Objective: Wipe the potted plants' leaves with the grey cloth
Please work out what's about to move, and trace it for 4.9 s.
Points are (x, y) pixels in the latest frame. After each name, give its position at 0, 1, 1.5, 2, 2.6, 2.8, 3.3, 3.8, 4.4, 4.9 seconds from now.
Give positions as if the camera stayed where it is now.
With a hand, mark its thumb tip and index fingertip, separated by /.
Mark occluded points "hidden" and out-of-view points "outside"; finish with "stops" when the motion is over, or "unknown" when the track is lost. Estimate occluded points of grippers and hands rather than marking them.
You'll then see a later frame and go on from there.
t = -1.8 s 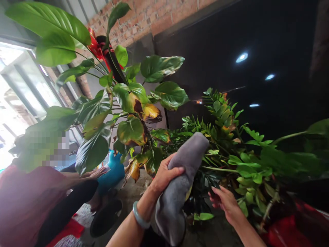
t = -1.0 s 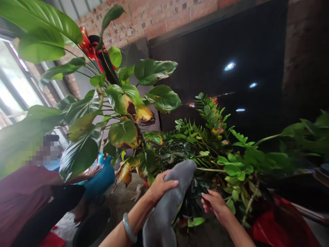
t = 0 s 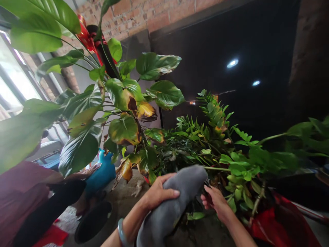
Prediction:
grey cloth: (172, 204) (170, 223) (151, 231) (153, 235) (152, 231) (144, 207) (159, 227) (157, 218) (158, 196) (172, 202)
left hand: (179, 194)/(181, 180) (170, 216)/(174, 194) (157, 207)/(156, 195) (160, 209)/(159, 196) (159, 210)/(158, 197) (148, 183)/(144, 173) (158, 213)/(161, 213) (157, 187)/(156, 185) (158, 179)/(154, 175) (175, 188)/(166, 177)

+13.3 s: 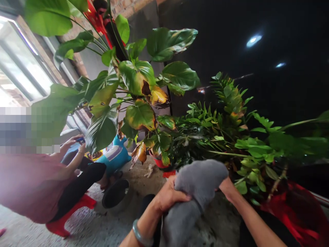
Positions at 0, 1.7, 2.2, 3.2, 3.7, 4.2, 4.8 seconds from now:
grey cloth: (193, 196) (195, 185) (192, 192) (179, 206) (171, 210) (169, 194) (175, 204)
left hand: (190, 195)/(193, 181) (195, 186)/(197, 175) (192, 192)/(194, 178) (177, 208)/(180, 195) (172, 201)/(175, 191) (172, 179)/(171, 173) (179, 196)/(178, 188)

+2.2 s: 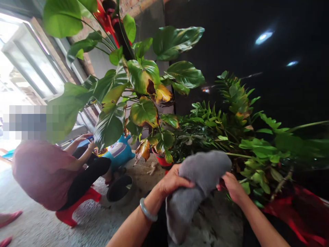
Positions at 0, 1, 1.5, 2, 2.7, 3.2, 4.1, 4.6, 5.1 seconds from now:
grey cloth: (194, 189) (180, 202) (173, 205) (171, 190) (177, 200) (168, 163) (193, 180) (190, 182) (189, 194)
left hand: (194, 189)/(196, 175) (179, 203)/(182, 192) (174, 197)/(177, 188) (174, 176)/(173, 170) (181, 192)/(180, 185) (169, 166)/(167, 156) (190, 181)/(195, 169) (186, 184)/(190, 173) (189, 197)/(190, 187)
right hand: (213, 172)/(215, 175) (212, 172)/(213, 175) (213, 173)/(213, 175) (212, 173)/(211, 173) (209, 162)/(208, 159) (202, 172)/(201, 179) (204, 181)/(207, 187) (205, 183)/(208, 188) unknown

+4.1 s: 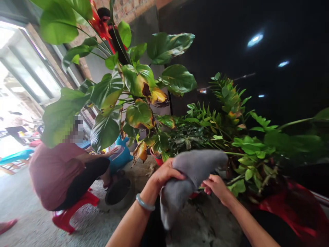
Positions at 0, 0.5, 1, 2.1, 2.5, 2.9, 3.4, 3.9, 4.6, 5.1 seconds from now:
grey cloth: (188, 178) (184, 181) (184, 192) (169, 209) (164, 157) (162, 163) (163, 190) (169, 199) (163, 170) (167, 197)
left hand: (185, 179)/(189, 168) (181, 182)/(185, 172) (184, 195)/(185, 185) (169, 188)/(169, 183) (165, 157)/(161, 153) (159, 163)/(155, 158) (160, 180)/(158, 174) (167, 187)/(167, 180) (159, 171)/(155, 164) (164, 187)/(164, 179)

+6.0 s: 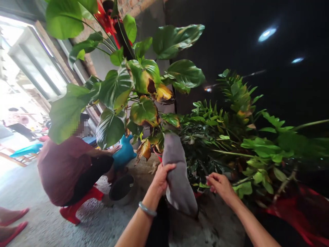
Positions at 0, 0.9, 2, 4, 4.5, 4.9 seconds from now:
grey cloth: (177, 175) (199, 203) (201, 189) (180, 171) (185, 180) (177, 189)
left hand: (174, 169)/(171, 164) (193, 210)/(187, 195) (191, 176)/(195, 183) (169, 159)/(174, 159) (169, 160)/(174, 161) unknown
right hand: (206, 177)/(209, 184) (199, 202)/(196, 202) (197, 181)/(196, 178) (176, 155)/(175, 156) (179, 159)/(178, 159) (172, 175)/(172, 171)

